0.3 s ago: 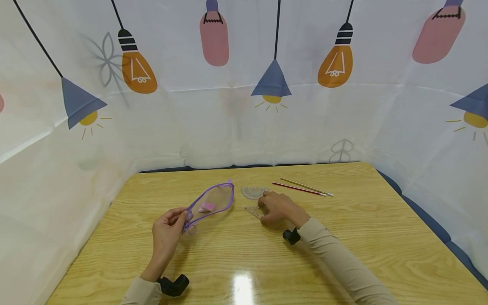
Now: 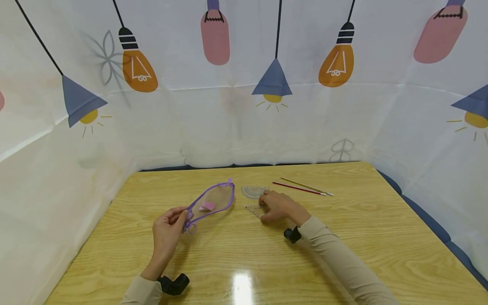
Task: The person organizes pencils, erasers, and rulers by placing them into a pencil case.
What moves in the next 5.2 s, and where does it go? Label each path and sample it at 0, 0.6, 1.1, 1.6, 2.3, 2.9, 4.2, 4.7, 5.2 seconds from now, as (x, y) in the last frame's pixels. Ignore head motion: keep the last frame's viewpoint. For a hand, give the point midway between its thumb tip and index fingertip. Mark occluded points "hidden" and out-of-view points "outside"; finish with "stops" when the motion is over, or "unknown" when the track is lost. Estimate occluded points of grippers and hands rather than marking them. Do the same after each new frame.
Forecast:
clear triangular set square: (255, 211) (256, 211) (256, 209) (255, 209) (255, 209) (252, 209) (240, 209) (228, 209) (222, 210)
right hand: (262, 214) (262, 215) (258, 213) (258, 213) (258, 213) (255, 212) (238, 212) (229, 213) (224, 213)

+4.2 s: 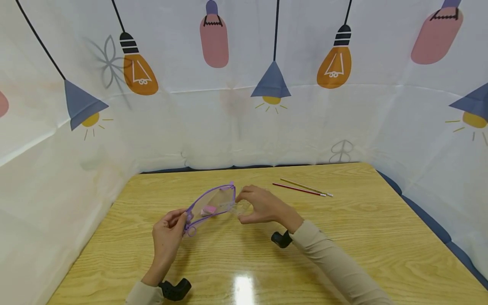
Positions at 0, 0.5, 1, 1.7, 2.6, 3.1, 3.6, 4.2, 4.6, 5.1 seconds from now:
clear triangular set square: (239, 209) (227, 209) (221, 210) (217, 211) (210, 212) (209, 213) (208, 212) (209, 210) (210, 209) (212, 207)
right hand: (237, 212) (229, 214) (223, 213) (217, 214) (209, 216) (209, 217) (210, 219) (214, 220) (216, 219) (216, 214)

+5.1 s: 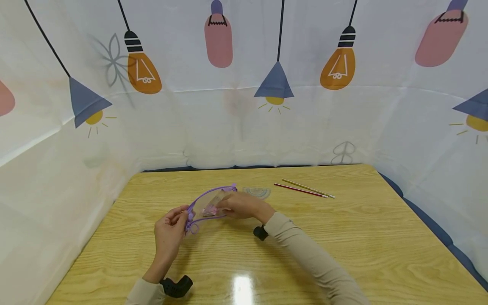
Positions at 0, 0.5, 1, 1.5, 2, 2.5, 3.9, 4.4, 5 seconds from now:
right hand: (218, 213) (219, 211) (225, 206) (231, 196) (239, 190) (248, 184) (253, 193) stops

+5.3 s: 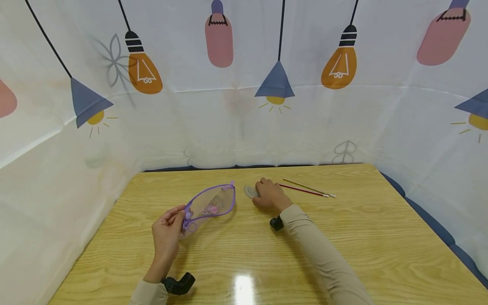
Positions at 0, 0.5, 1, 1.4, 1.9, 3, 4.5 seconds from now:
right hand: (256, 196) (257, 197) (259, 198) (257, 194) (257, 193) (258, 193) (246, 200)

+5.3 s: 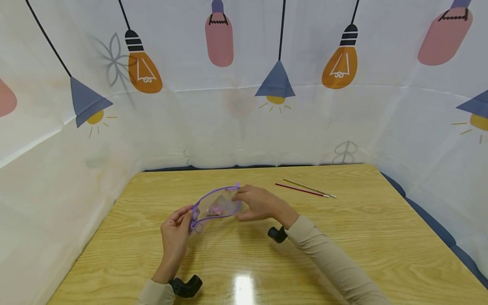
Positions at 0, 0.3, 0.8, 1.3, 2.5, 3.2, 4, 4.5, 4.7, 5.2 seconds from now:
clear semicircular protractor: (235, 206) (229, 209) (226, 210) (223, 211) (218, 213) (215, 211) (215, 210) (216, 209) stops
right hand: (234, 211) (229, 213) (225, 214) (221, 215) (215, 217) (219, 219) (218, 217) (219, 216) (220, 215) (225, 209)

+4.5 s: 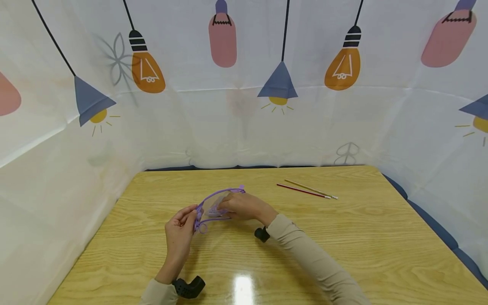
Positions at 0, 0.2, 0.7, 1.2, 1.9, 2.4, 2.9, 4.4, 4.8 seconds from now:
right hand: (221, 216) (222, 215) (227, 209) (233, 206) (246, 194) (261, 183) (279, 177) (295, 187) (296, 189)

